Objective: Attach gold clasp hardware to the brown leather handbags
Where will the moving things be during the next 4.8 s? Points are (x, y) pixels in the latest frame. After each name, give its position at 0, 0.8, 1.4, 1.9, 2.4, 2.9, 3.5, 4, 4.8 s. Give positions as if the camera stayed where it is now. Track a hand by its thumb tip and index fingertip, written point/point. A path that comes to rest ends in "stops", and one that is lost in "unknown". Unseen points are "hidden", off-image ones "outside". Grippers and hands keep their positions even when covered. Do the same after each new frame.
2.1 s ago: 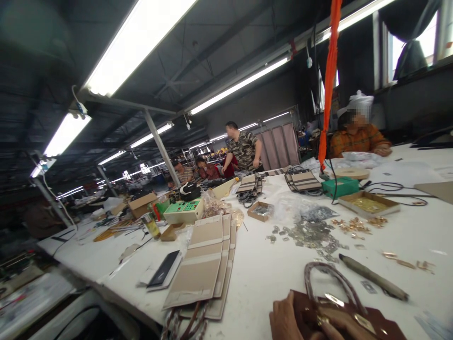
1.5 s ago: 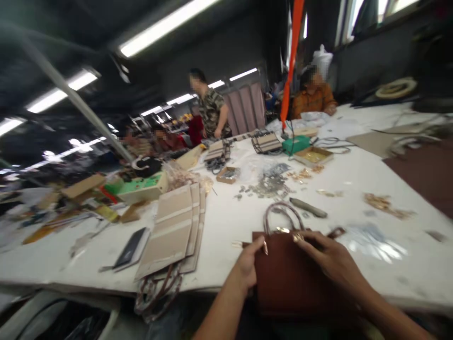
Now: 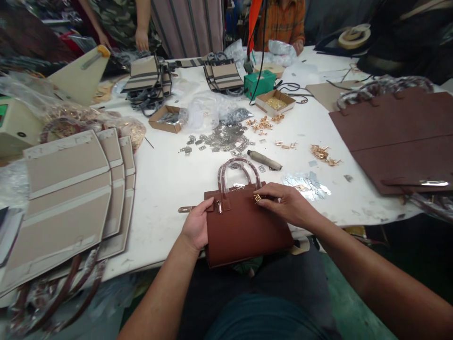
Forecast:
brown leather handbag panel: (246, 225) (237, 228) (241, 225) (237, 249) (235, 246) (206, 230) (173, 152) stops
brown leather handbag panel: hidden (254, 187) (254, 187) (254, 187) (254, 187) (254, 187) (254, 187) (238, 231) (243, 255)
gold twist-lock clasp: (258, 198) (248, 217) (281, 223) (307, 274) (291, 256) (276, 236) (265, 219) (228, 207) (238, 219)
left hand: (215, 200)/(232, 200) (217, 199)/(232, 198) (213, 205)/(225, 200) (199, 249)/(212, 239) (108, 277)/(169, 232) (90, 289)/(115, 235) (168, 148)/(163, 140) (215, 220)/(205, 202) unknown
right hand: (260, 200)/(254, 197) (249, 221)/(242, 213) (282, 228)/(278, 221) (310, 281)/(303, 271) unknown

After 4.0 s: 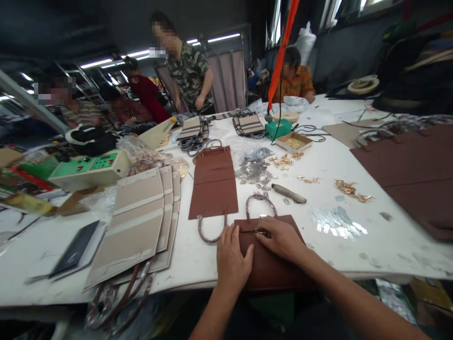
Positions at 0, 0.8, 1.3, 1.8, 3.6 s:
brown leather handbag panel: (269, 257) (277, 276) (277, 262) (275, 257) (256, 238)
gold twist-lock clasp: (259, 232) (271, 241) (285, 234) (278, 229) hidden
right hand: (259, 234)/(258, 234) (271, 248)/(266, 245) (289, 238)/(283, 231) (283, 232)/(276, 228) (271, 236)/(271, 241)

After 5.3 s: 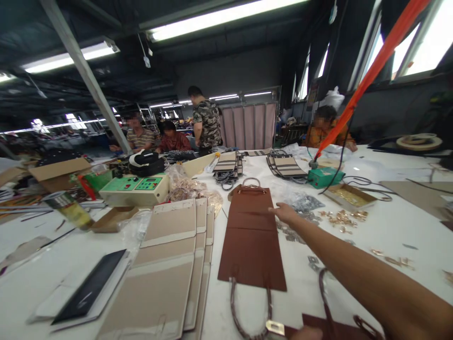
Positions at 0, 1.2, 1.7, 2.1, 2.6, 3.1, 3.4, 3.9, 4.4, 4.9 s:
brown leather handbag panel: (340, 331) outside outside outside outside outside outside outside outside outside
left hand: (310, 303)/(320, 304) (337, 336)/outside outside outside (335, 333)/outside (335, 332)/outside (332, 332)/outside (329, 327)/(352, 334) (332, 327)/(354, 334) (334, 328)/(355, 331)
right hand: (267, 206)/(267, 203) outside unknown

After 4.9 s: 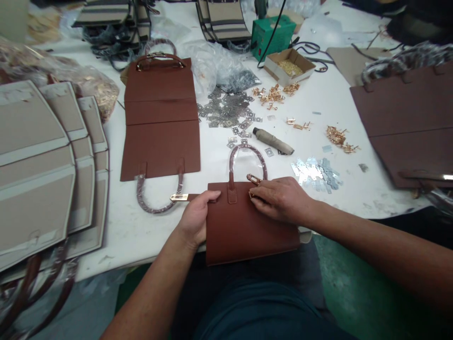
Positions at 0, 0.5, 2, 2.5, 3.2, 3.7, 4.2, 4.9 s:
brown leather handbag panel: (250, 223) (251, 226) (249, 232) (240, 233) (256, 225) (258, 229) (251, 243) (245, 244)
small gold strap loop: hidden hidden (289, 123) (289, 123) (291, 122) (300, 135) (227, 212) (222, 209)
left hand: (221, 194)/(239, 190) (222, 195)/(240, 192) (217, 197)/(236, 194) (221, 196)/(235, 191) (218, 195)/(227, 192) (213, 198)/(223, 194) (210, 202)/(219, 199) (209, 202)/(221, 203)
right hand: (255, 198)/(254, 197) (257, 201)/(255, 202) (254, 201)/(247, 199) (255, 214)/(241, 201) (297, 122)/(293, 127) (298, 142)/(300, 140) (226, 224)/(224, 209) (223, 216)/(219, 209)

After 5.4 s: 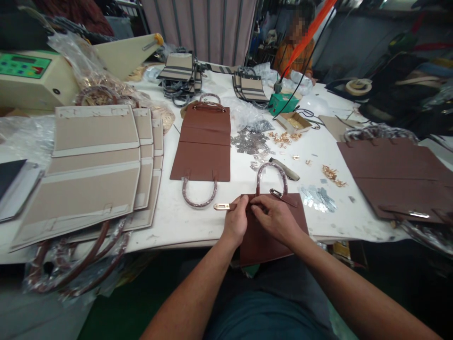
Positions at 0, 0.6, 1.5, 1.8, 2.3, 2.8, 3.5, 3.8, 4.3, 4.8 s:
brown leather handbag panel: (271, 231) (275, 231) (270, 220) (286, 215) (273, 224) (274, 227) (271, 232) stops
gold twist-lock clasp: hidden hidden (266, 198) (279, 193) (280, 208) (274, 208) (265, 207) (262, 207) stops
small gold strap loop: (251, 205) (251, 203) hidden hidden hidden hidden hidden hidden (240, 216) (240, 217)
small gold strap loop: (308, 161) (308, 161) (300, 155) (297, 153) (289, 207) (293, 193) (288, 202) (285, 202) (281, 200) (279, 199)
left hand: (246, 196)/(254, 202) (248, 195)/(256, 202) (244, 186)/(231, 174) (271, 189)/(276, 172) (283, 190)/(279, 191) (281, 195)/(276, 188) (280, 205)/(277, 202) stops
right hand: (255, 209)/(249, 208) (253, 204)/(251, 202) (299, 152)/(302, 156) (296, 154)/(297, 153) (289, 208)/(284, 205) (293, 193)/(288, 190) (290, 205)/(284, 199) (287, 205)/(281, 201) (282, 204)/(280, 201) (280, 202)/(274, 200)

